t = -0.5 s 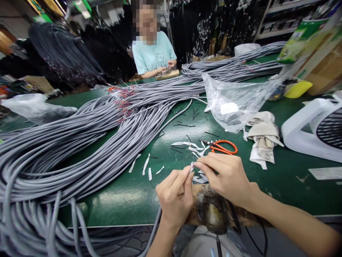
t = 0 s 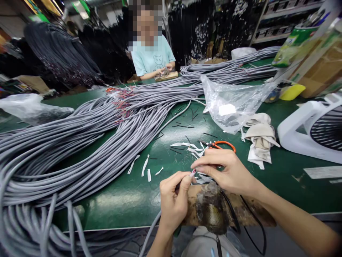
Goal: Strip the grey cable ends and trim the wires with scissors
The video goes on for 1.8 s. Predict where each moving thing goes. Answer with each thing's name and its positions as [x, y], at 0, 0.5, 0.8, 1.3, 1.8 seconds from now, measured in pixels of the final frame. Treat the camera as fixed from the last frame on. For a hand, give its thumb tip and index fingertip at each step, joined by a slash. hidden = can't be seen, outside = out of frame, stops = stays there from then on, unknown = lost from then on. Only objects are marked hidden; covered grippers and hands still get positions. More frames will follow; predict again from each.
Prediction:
short black wire sleeve: hidden hidden [204, 151] [208, 173] [202, 171]
left hand: [190, 176]/[196, 184] [188, 175]/[191, 168] [190, 178]/[195, 174] [186, 174]/[190, 174] [186, 173]/[188, 170]
right hand: [198, 165]/[193, 165] [199, 172]/[194, 174] [198, 166]/[200, 170] [194, 167]/[195, 172] [192, 169]/[198, 180]

